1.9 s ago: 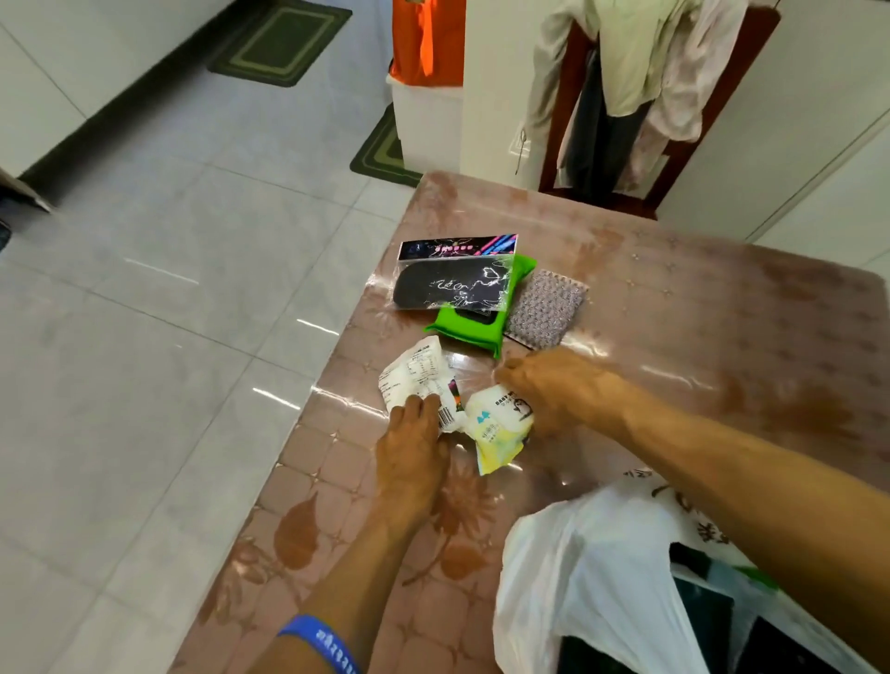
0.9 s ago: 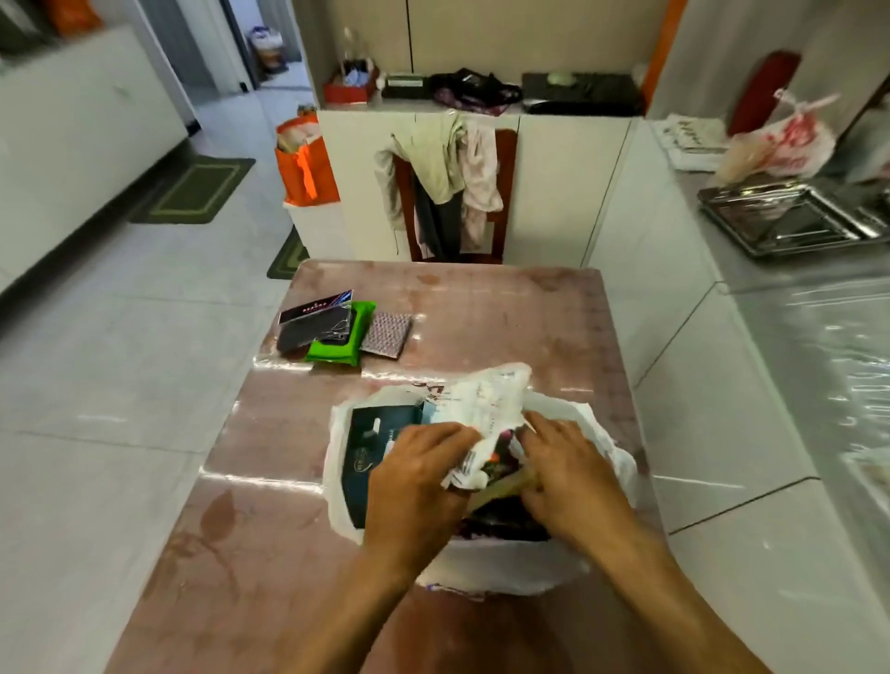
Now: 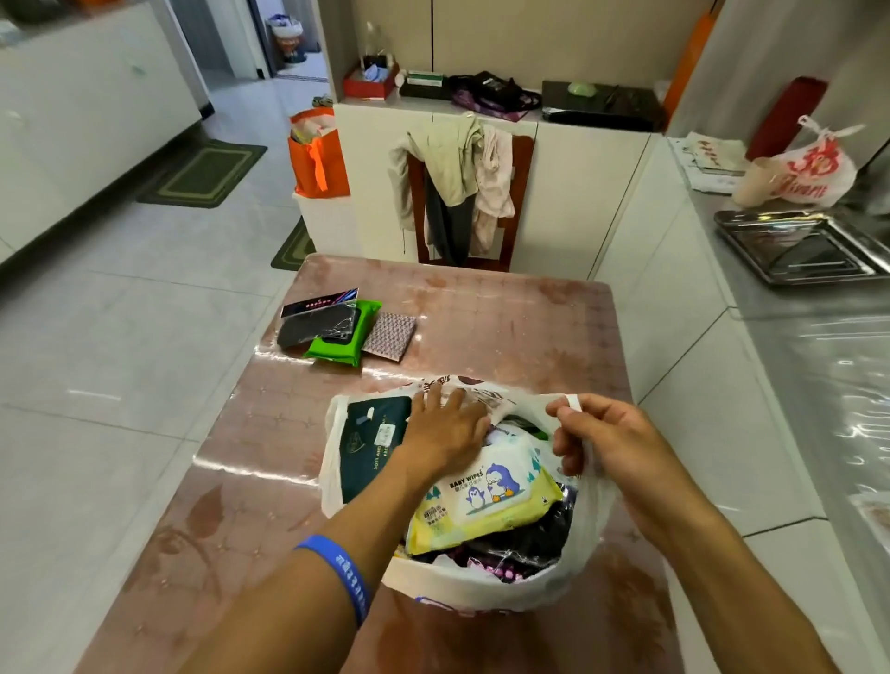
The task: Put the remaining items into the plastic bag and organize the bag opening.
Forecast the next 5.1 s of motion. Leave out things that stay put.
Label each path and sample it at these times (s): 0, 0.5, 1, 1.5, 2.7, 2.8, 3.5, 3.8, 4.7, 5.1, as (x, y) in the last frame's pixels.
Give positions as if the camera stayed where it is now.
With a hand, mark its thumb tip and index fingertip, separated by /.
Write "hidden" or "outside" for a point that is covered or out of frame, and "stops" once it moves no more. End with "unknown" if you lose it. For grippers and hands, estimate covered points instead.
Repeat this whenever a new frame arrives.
crumpled white printed packet: (491, 406) (444, 420) stops
green wet wipes pack: (346, 336) (346, 336) (352, 327) (359, 333) (517, 476) (519, 479) (492, 516) (467, 560) (508, 433) (509, 483)
black eye mask in clear packaging: (318, 320) (318, 320) (313, 314) (313, 338) (490, 430) (482, 437) (410, 446) (405, 450) (402, 421) (402, 421)
silver patterned scouring pad: (391, 335) (391, 335) (383, 331) (383, 337) hidden hidden (516, 432) stops
left hand: (487, 419)/(482, 408) (390, 345)/(390, 335) (336, 345)/(311, 314) (357, 351)/(337, 321) (499, 504)/(506, 419) (512, 514)/(511, 434) (430, 478)/(410, 424) (422, 497)/(407, 429) (438, 596)/(445, 543) (461, 632)/(451, 630)
right hand: (561, 406)/(546, 420) (412, 334)/(425, 313) (382, 326)/(383, 302) (378, 340)/(383, 333) (579, 478)/(581, 402) (558, 517)/(534, 426) (542, 503)/(521, 416) (514, 565)/(469, 473) (566, 447)/(555, 460) (571, 490)/(562, 503)

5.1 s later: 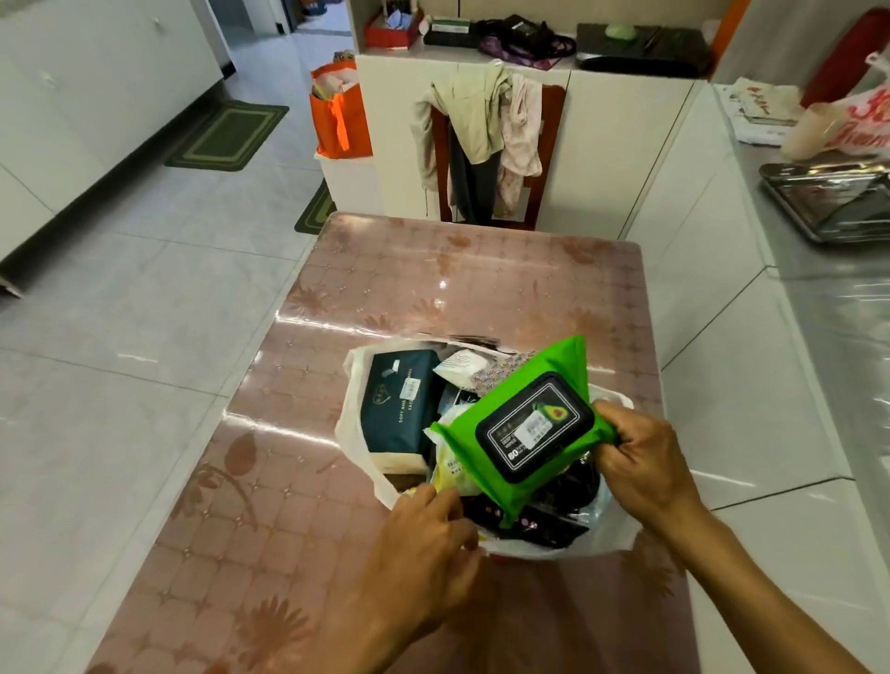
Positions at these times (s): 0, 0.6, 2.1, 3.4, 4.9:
green wet wipes pack: (528, 427) (507, 327) (483, 376) (503, 400) (516, 347)
silver patterned scouring pad: (498, 372) (514, 389) (562, 357) (554, 386) (554, 386)
white plastic shopping bag: (480, 456) (497, 460) (498, 468) (489, 469) (503, 466)
left hand: (478, 555)/(469, 553) (382, 346)/(387, 352) (412, 338)/(449, 338) (530, 358)/(553, 342) (477, 299)/(467, 285)
right hand: (590, 431)/(581, 442) (538, 343)/(534, 363) (531, 406)/(541, 413) (604, 411)/(599, 370) (583, 319)/(594, 341)

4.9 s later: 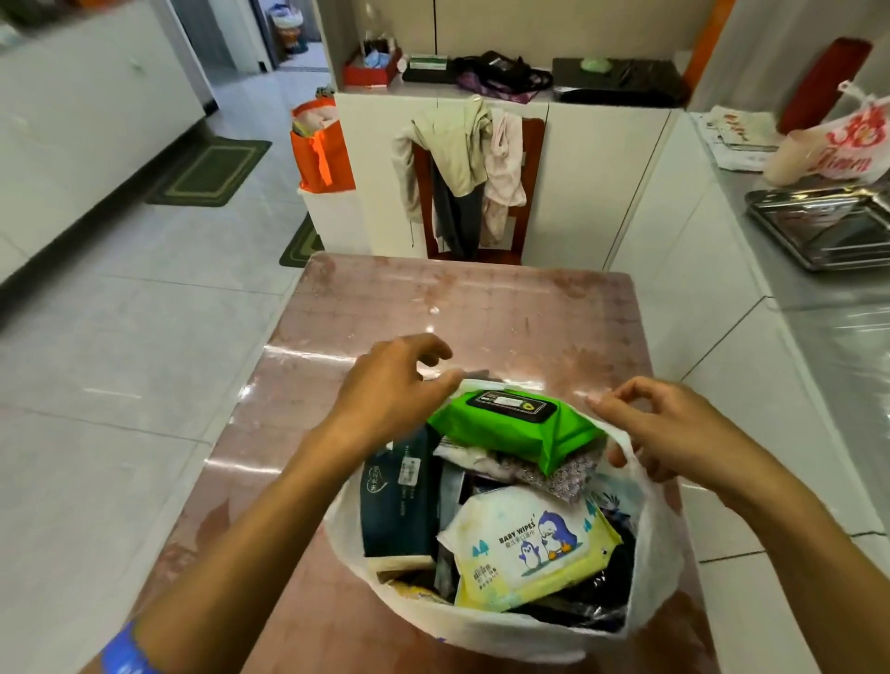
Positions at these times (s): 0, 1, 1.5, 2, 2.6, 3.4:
black eye mask in clear packaging: hidden (510, 377) (501, 381) (527, 325) (520, 500) (520, 500)
white plastic shopping bag: (503, 525) (510, 461) (516, 451) (505, 493) (517, 539) (473, 549)
left hand: (466, 370)/(455, 350) (479, 389)/(478, 363) (478, 386)/(478, 352) (501, 350)/(505, 343) (431, 496)/(408, 410) (362, 412)/(382, 411)
right hand: (586, 392)/(599, 412) (641, 379)/(600, 385) (640, 385)/(600, 388) (649, 404)/(617, 393) (644, 445)/(630, 439) (624, 396)/(613, 395)

